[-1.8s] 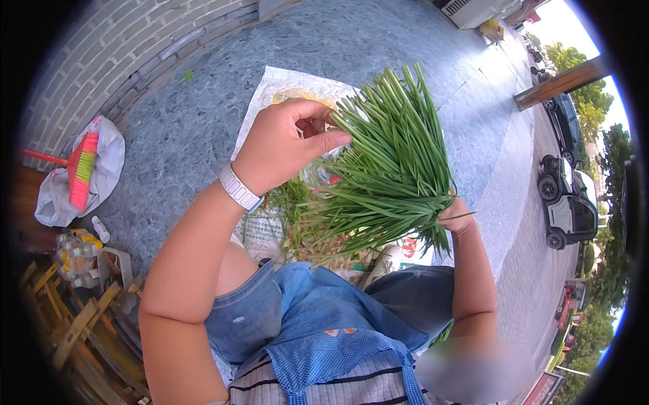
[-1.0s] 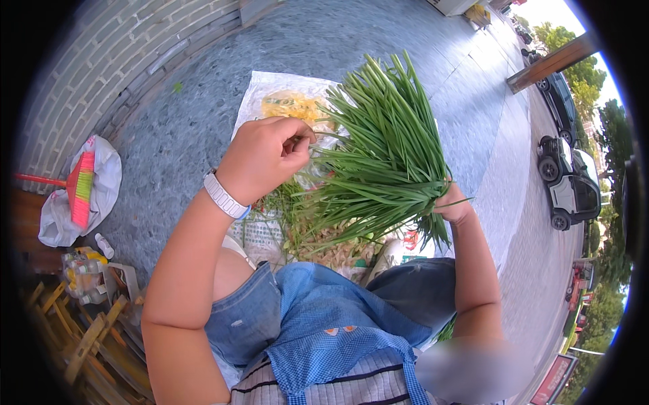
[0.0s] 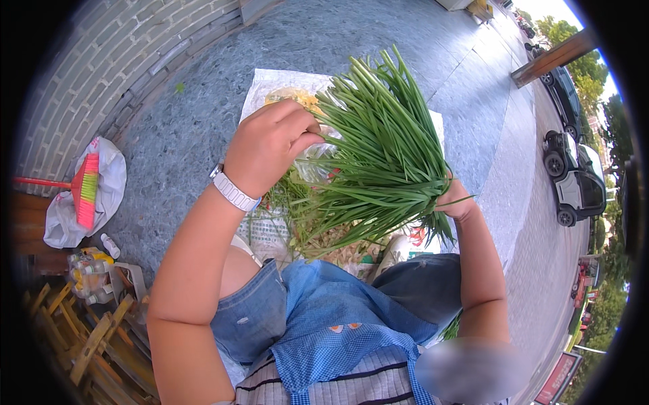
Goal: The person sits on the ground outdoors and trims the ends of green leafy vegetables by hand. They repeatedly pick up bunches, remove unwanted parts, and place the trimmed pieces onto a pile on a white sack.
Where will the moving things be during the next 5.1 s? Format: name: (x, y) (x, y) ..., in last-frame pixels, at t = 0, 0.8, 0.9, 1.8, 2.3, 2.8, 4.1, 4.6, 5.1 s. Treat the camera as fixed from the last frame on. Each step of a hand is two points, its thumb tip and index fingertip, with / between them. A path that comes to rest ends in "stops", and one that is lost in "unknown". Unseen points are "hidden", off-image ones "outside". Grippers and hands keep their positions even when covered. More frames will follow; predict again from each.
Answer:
bunch of green garlic chives: (385, 152) (392, 152) (393, 151) (388, 150) (378, 157) (395, 141) (382, 146) stops
left hand: (315, 141)/(312, 127) (272, 112)/(278, 106) (266, 112)/(265, 109) (292, 136)/(300, 137) (307, 116)/(299, 108) (327, 164)/(329, 129) (325, 132)/(318, 131) (248, 88)/(253, 96) (278, 128)/(272, 123)
right hand: (421, 208)/(417, 162) (426, 208)/(422, 167) (427, 207)/(424, 168) (421, 207)/(418, 161) (417, 211)/(411, 177) (422, 188)/(424, 164) (414, 198)/(415, 164) stops

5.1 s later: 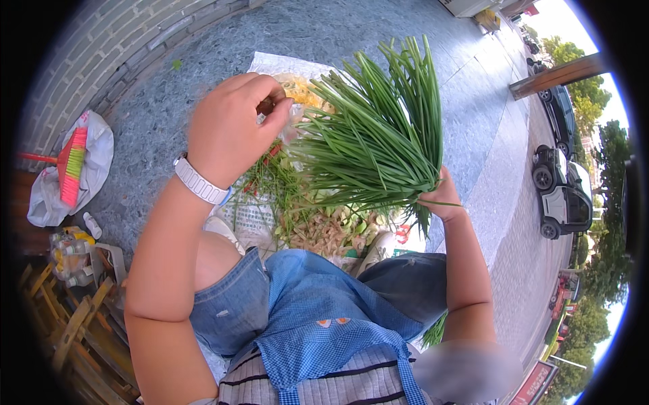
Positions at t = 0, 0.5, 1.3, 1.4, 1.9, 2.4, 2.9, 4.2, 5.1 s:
bunch of green garlic chives: (379, 140) (378, 139) (371, 142) (370, 142) (368, 141) (368, 141) (376, 138) (392, 150) (381, 158)
left hand: (281, 108)/(276, 102) (315, 136)/(315, 129) (305, 142)/(301, 137) (305, 144)/(299, 140) (304, 143)/(297, 140) (306, 144)/(300, 139) (268, 90)/(262, 86) (273, 94)/(277, 83) (286, 121)/(297, 108)
right hand: (413, 196)/(413, 164) (410, 198)/(411, 168) (402, 201)/(402, 168) (402, 199)/(401, 170) (402, 199)/(399, 172) (402, 198)/(399, 173) (410, 196)/(413, 163) (416, 198)/(422, 164) (412, 205)/(414, 183)

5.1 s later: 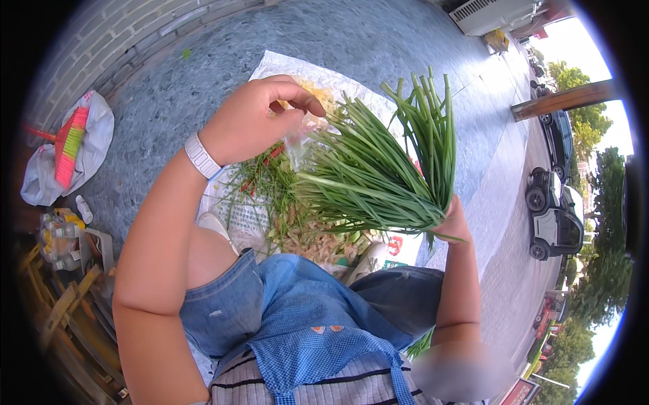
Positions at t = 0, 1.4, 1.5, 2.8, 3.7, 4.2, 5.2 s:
bunch of green garlic chives: (385, 170) (379, 166) (379, 166) (395, 142) (397, 139) (394, 140) (392, 143)
left hand: (299, 125)/(312, 113) (325, 161)/(315, 131) (328, 164)/(316, 136) (324, 144)/(332, 138) (298, 116)/(299, 116) (303, 117)/(293, 101) (324, 125)/(333, 125)
right hand: (412, 220)/(416, 198) (409, 212)/(410, 189) (408, 212)/(410, 188) (415, 190)/(421, 173) (418, 190)/(424, 172) (415, 189)/(423, 168) (412, 193)/(420, 172)

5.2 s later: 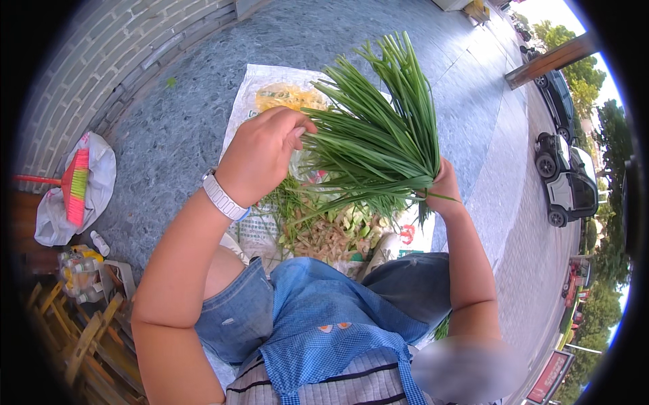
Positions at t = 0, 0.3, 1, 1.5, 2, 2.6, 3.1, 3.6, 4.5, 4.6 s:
bunch of green garlic chives: (377, 134) (379, 133) (384, 141) (386, 142) (375, 151) (373, 160) stops
left hand: (297, 130)/(306, 128) (302, 131)/(306, 124) (269, 118)/(261, 102) (311, 148)/(309, 135) (288, 109)/(285, 95) (288, 103)/(275, 112) (302, 133)/(295, 126) (259, 90)/(262, 98) (267, 113)/(262, 110) (258, 113)/(255, 106)
right hand: (406, 179)/(411, 157) (411, 179)/(413, 160) (415, 180)/(416, 165) (411, 184)/(413, 168) (407, 190)/(407, 172) (406, 197)/(406, 177) (404, 198)/(404, 177) (408, 197)/(408, 177) stops

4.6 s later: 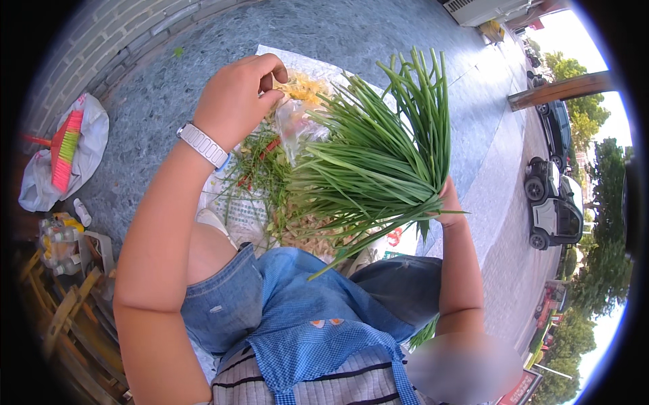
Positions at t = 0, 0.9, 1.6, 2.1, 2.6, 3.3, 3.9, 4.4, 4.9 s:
left hand: (277, 91)/(276, 84) (265, 83)/(278, 75) (254, 80)/(270, 70) (266, 83)/(268, 60) (289, 83)/(289, 73) (325, 128)/(309, 121) (345, 129)/(340, 112) (313, 102)/(308, 96) (310, 95)/(304, 92)

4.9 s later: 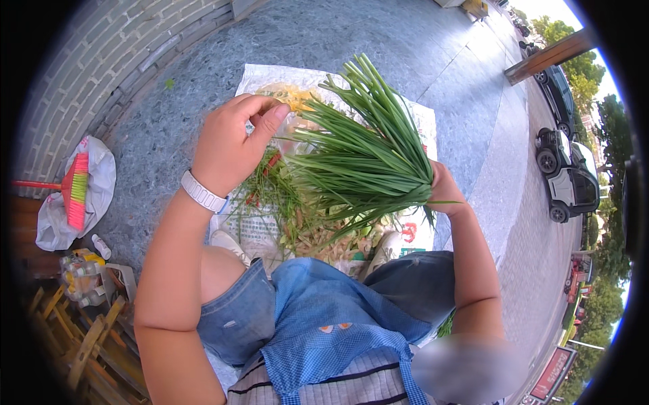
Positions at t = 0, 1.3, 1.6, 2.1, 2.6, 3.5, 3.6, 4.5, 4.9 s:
bunch of green garlic chives: (369, 152) (365, 151) (360, 152) (362, 148) (361, 152) (378, 147) (376, 148) (349, 184) (348, 178)
left hand: (281, 113)/(279, 109) (326, 153)/(327, 142) (310, 122)/(310, 115) (260, 105)/(264, 98) (293, 137)/(277, 134) (303, 152)/(296, 151) (298, 149)/(294, 148) (306, 133)/(302, 124) (303, 131)/(302, 117)
right hand: (403, 194)/(401, 168) (395, 191)/(395, 166) (396, 189)/(396, 166) (400, 187)/(402, 162) (400, 189)/(402, 167) (410, 183)/(411, 159) (409, 186)/(410, 161) (396, 210)/(391, 188) (395, 203)/(392, 183)

